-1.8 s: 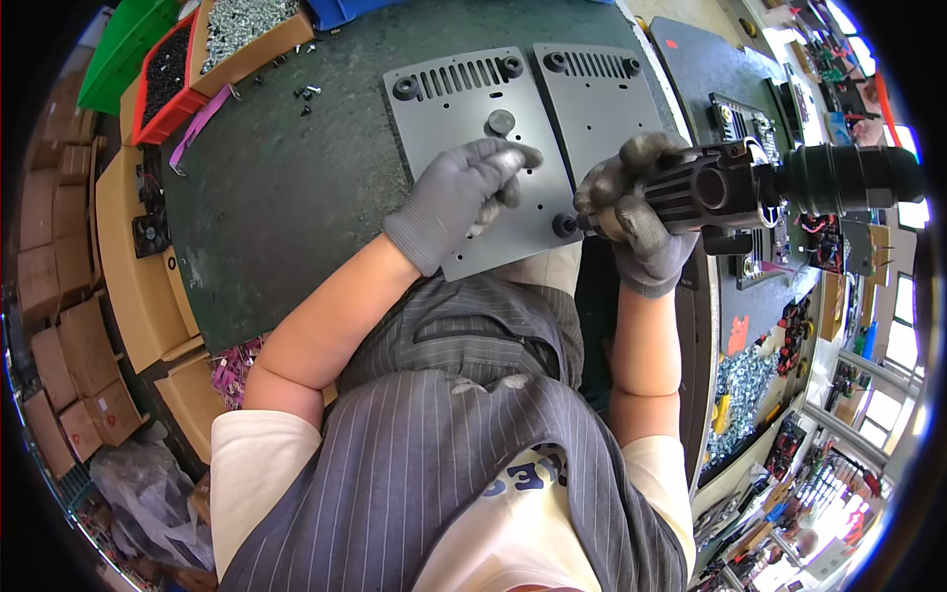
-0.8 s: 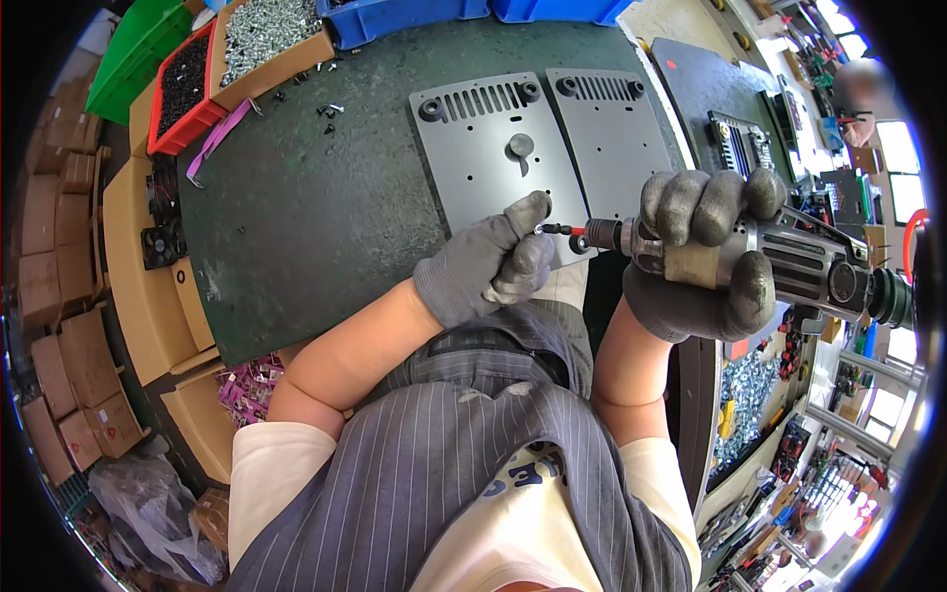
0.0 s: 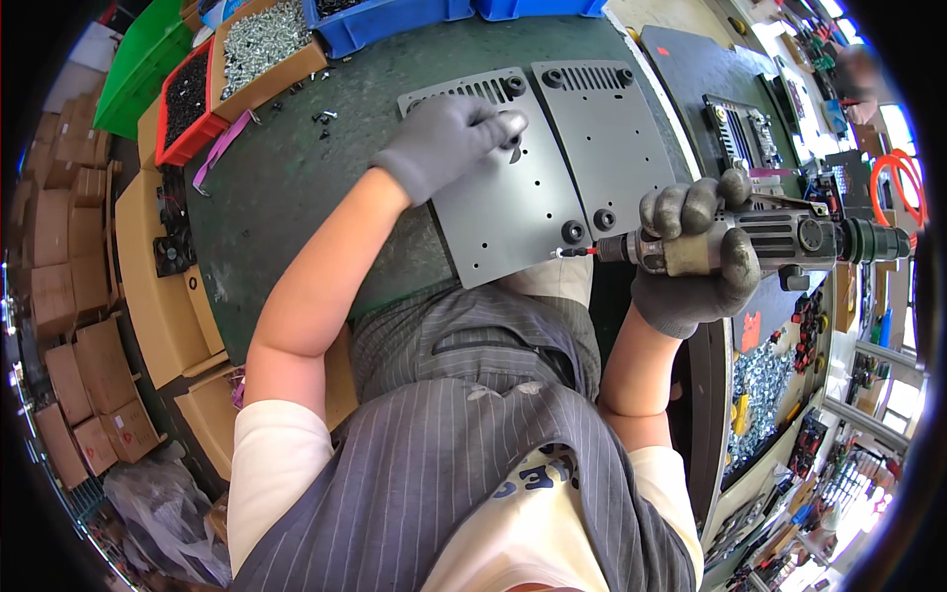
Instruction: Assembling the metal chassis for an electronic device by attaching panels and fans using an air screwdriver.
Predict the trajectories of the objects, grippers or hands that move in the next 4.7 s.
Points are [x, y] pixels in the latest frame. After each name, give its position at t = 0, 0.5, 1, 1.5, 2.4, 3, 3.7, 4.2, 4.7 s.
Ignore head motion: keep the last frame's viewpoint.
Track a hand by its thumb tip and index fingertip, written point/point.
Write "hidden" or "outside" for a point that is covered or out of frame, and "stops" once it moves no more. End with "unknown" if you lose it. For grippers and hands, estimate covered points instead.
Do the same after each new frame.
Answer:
air screwdriver with orange coiled hose: [740, 243] [697, 250] [575, 226] [568, 222] [474, 187] [474, 177] stops
round black rubber foot: [509, 133] [457, 217] hidden hidden [482, 266] stops
small silver screw: [556, 253] [510, 284] hidden hidden hidden hidden hidden hidden hidden
left hand: [520, 135]/[500, 137] [477, 241]/[465, 204] [502, 279]/[478, 260] [501, 284]/[473, 262] [340, 59]/[347, 77] [215, 37]/[218, 10] [182, 132]/[178, 125] [192, 116]/[190, 111] [163, 111]/[170, 107]
right hand: [746, 254]/[741, 176] [683, 263]/[675, 176] [498, 266]/[531, 191] [491, 278]/[487, 204] [487, 217]/[448, 192] [493, 207]/[460, 179] [497, 222]/[459, 187] [493, 215]/[454, 181] [493, 201]/[458, 182]

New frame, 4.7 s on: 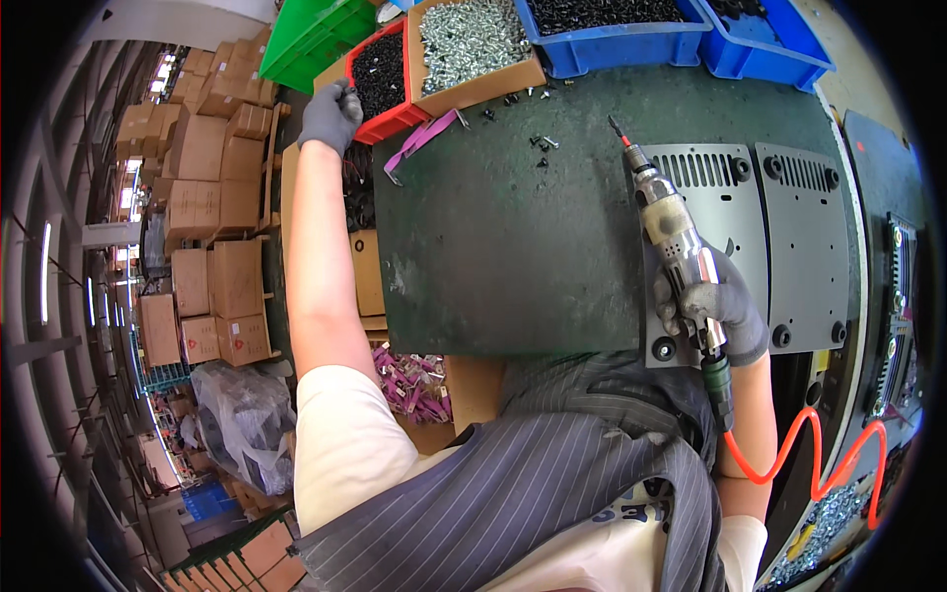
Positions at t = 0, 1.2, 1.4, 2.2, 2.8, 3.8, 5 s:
air screwdriver with orange coiled hose: [682, 263] [726, 457] [725, 470] [727, 467] [736, 446] [731, 470] [684, 476]
left hand: [344, 83]/[353, 80] [705, 273]/[725, 291] [722, 296]/[734, 316] [756, 307]/[762, 306] [670, 210]/[694, 186] [707, 280]/[721, 302] [694, 350]/[709, 351]
right hand: [697, 300]/[664, 257] [701, 511]/[718, 427] [703, 525]/[717, 440] [703, 519]/[729, 440] [719, 480]/[736, 423] [707, 514]/[733, 438] [650, 514]/[695, 444]

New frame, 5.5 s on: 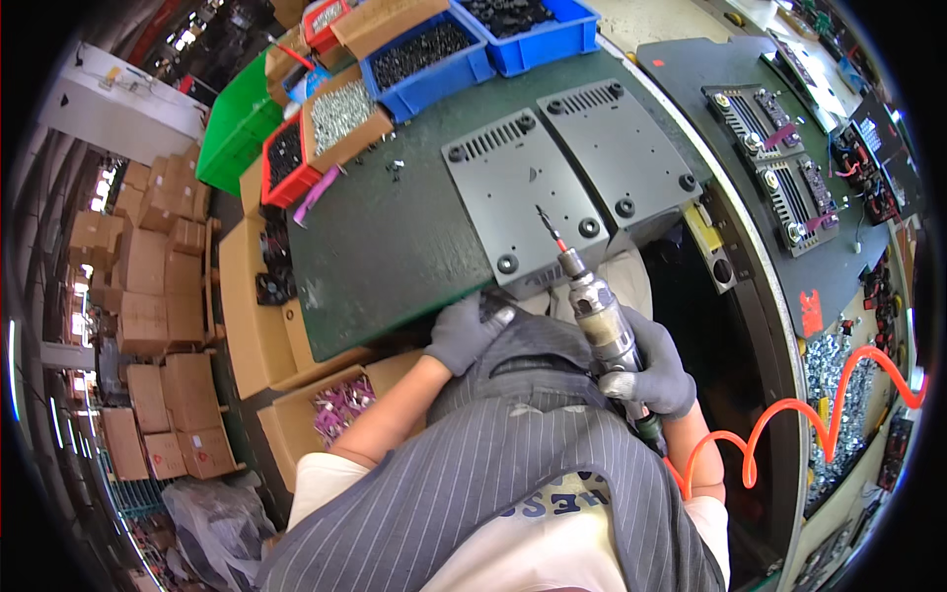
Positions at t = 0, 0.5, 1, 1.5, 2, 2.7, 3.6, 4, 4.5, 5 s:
air screwdriver with orange coiled hose: [607, 333] [693, 326] [672, 273] [654, 239] [653, 224] [780, 350] [770, 252] stops
gray L-shaped metal chassis panel: [525, 204] [517, 216] [527, 169] [541, 153] [543, 144] [515, 180] [487, 161] [450, 139] [473, 178] [487, 145]
gray L-shaped metal chassis panel: [621, 155] [621, 155] [621, 155] [621, 155] [621, 155] [621, 155] [621, 155] [610, 106] [623, 188] [589, 112]
left hand: [521, 312]/[504, 295] [519, 225]/[498, 205] [541, 194]/[523, 163] [544, 195]/[522, 170] [538, 194]/[525, 169] [445, 203]/[455, 199] [426, 206]/[418, 191] [456, 204]/[456, 155] [494, 247]/[489, 214] [488, 235]/[484, 226]
right hand: [609, 391]/[594, 320] [689, 374]/[666, 302] [646, 338]/[637, 274] [657, 334]/[650, 270] [655, 319]/[653, 255] [758, 353]/[755, 350] [627, 263]/[612, 258] [757, 285]/[694, 298] [743, 222]/[737, 213] [646, 113]/[641, 112]

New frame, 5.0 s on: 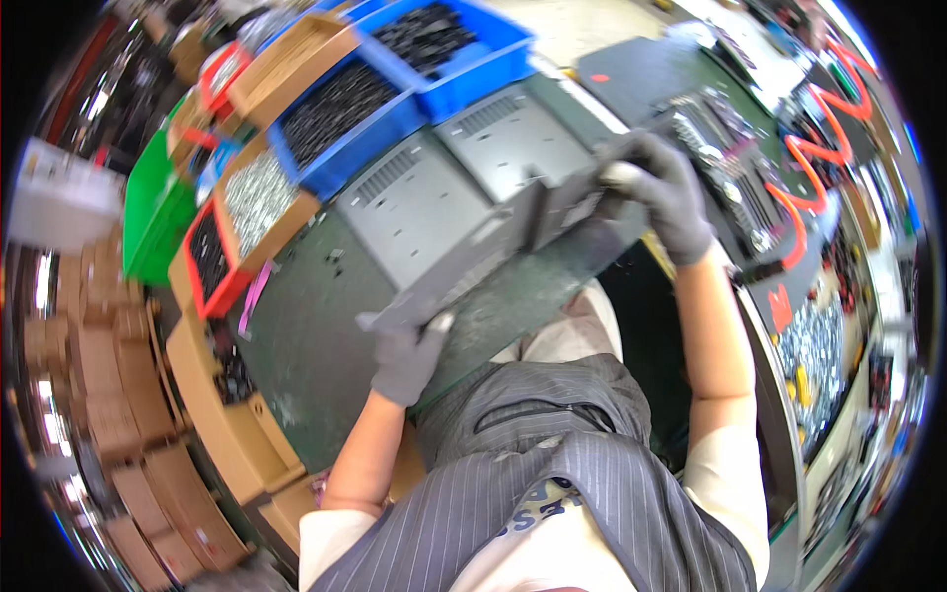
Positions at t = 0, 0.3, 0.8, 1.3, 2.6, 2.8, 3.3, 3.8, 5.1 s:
gray L-shaped metal chassis panel: [436, 244] [449, 260] stops
red and black rocker switch: hidden hidden hidden hidden [680, 212] [650, 165] [655, 143] [657, 140] [498, 250]
left hand: [448, 319]/[442, 307] [422, 318]/[414, 299] [410, 312]/[400, 293] [369, 350]/[353, 331] [598, 316]/[615, 314] [608, 270]/[615, 243] [617, 148]/[576, 132] [649, 60]/[605, 60] [505, 274]/[446, 237]
right hand: [613, 173]/[602, 166] [637, 237]/[654, 175] [778, 306]/[777, 312] [796, 262]/[814, 256] [662, 229]/[657, 189] [647, 176]/[643, 141] [636, 144]/[659, 81] [631, 145]/[660, 85] [519, 233]/[530, 211]

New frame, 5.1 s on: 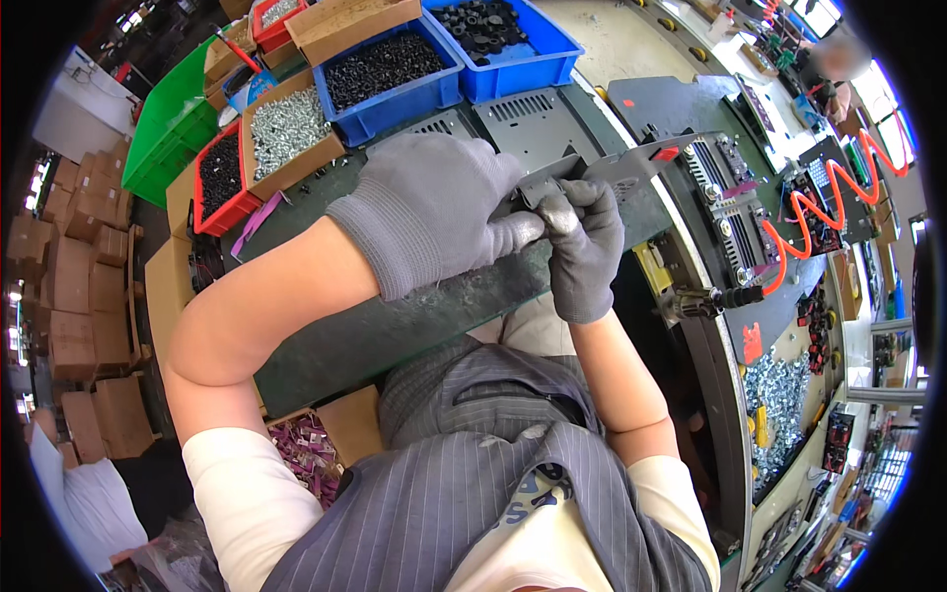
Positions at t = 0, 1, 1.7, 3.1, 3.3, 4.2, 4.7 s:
air screwdriver with orange coiled hose: [713, 300] hidden hidden hidden hidden [717, 324] [708, 321]
black square cooling fan: hidden hidden hidden [226, 319] [181, 274] [505, 119] [505, 119]
black square cooling fan: hidden hidden hidden [257, 355] [211, 336] [463, 200] [463, 200]
left hand: [532, 231]/[485, 187] [209, 184]/[220, 174] [285, 305]/[301, 305] [232, 323]/[231, 320] [182, 299]/[200, 283] [371, 93]/[368, 86] [332, 155]/[332, 149]
right hand: [549, 200]/[560, 188] [577, 186]/[588, 153] [610, 170]/[624, 110] [607, 174]/[620, 128] [592, 188]/[602, 140] [746, 310]/[732, 308] [700, 316]/[697, 300]

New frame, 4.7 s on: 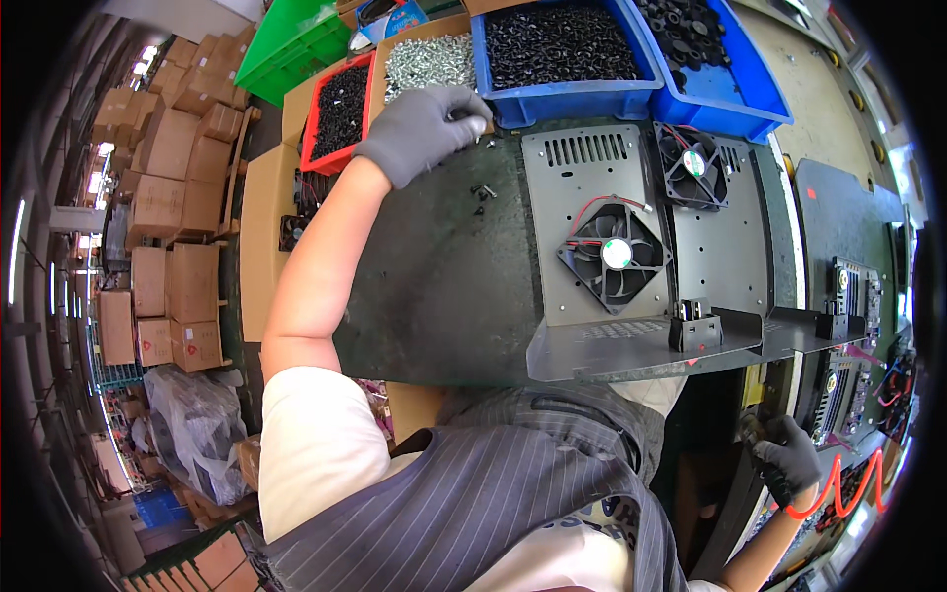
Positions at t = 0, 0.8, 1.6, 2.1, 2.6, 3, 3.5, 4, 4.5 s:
air screwdriver with orange coiled hose: [769, 451] [763, 525] [675, 488] [683, 481] [713, 468] [717, 475] [747, 471] [758, 466] [757, 492]
black square cooling fan: [692, 166] [692, 166] [692, 166] [692, 166] [692, 166] [692, 166] [770, 277] [751, 332] [764, 331]
left hand: [483, 131]/[483, 121] [425, 220]/[419, 237] [674, 333]/[697, 340] [710, 366]/[722, 360] [620, 200]/[676, 180] [678, 127]/[698, 138] [766, 272]/[770, 255] [769, 323]/[757, 310] [786, 320]/[764, 316]
right hand: [765, 450]/[772, 431] [750, 531]/[761, 484] [657, 526]/[669, 456] [658, 518]/[680, 452] [699, 502]/[706, 448] [705, 505]/[712, 456] [733, 508]/[742, 451] [737, 506]/[752, 448] [745, 517]/[756, 456]

